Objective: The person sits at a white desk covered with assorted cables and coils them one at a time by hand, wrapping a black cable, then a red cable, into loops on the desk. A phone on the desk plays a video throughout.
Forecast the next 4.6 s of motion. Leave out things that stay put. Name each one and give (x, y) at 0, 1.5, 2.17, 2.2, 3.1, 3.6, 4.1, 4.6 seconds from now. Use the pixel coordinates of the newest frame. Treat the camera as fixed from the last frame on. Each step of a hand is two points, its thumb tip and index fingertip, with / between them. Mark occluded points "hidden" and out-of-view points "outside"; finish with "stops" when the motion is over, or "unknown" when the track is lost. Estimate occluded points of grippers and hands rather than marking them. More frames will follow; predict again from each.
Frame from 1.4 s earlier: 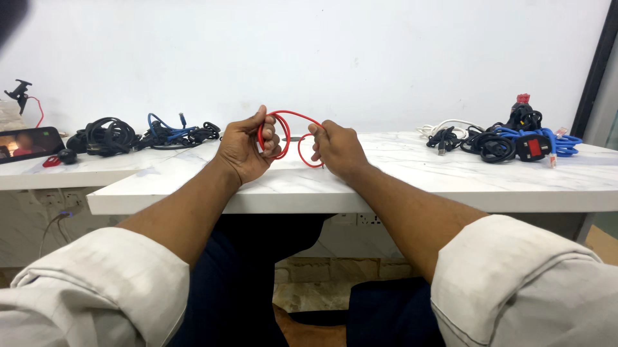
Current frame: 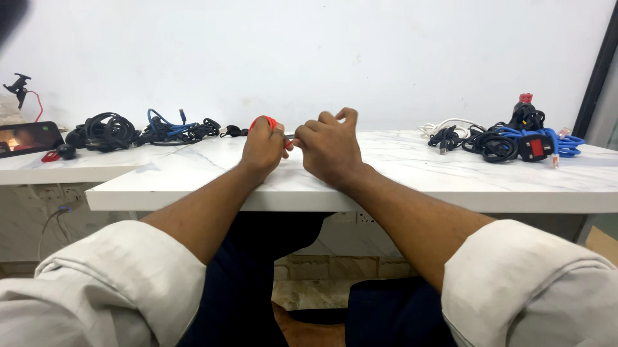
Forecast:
red cable: (270, 127) (289, 144) (282, 145) (284, 146) (298, 156) (305, 160) (315, 155) (317, 154)
left hand: (278, 124)/(279, 133) (282, 115)/(282, 130) (293, 128)/(300, 139) (294, 129)/(298, 139) (308, 129)/(306, 155) (307, 131)/(309, 143) (314, 141)/(312, 143) (316, 143)/(322, 143)
right hand: (298, 141)/(303, 146) (311, 140)/(315, 140) (301, 177)/(294, 170) (301, 176)/(294, 170) (305, 145)/(307, 141) (314, 136)/(314, 141) (321, 125)/(327, 139) (350, 113)/(355, 123)

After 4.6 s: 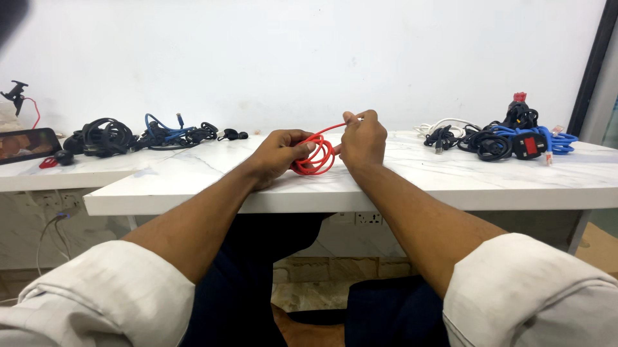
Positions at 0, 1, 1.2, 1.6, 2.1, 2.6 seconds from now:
right hand: (346, 114)/(351, 124) (322, 148)/(320, 146) (327, 149)/(324, 142) (318, 125)/(315, 138) (308, 149)/(306, 141) (311, 136)/(310, 128)

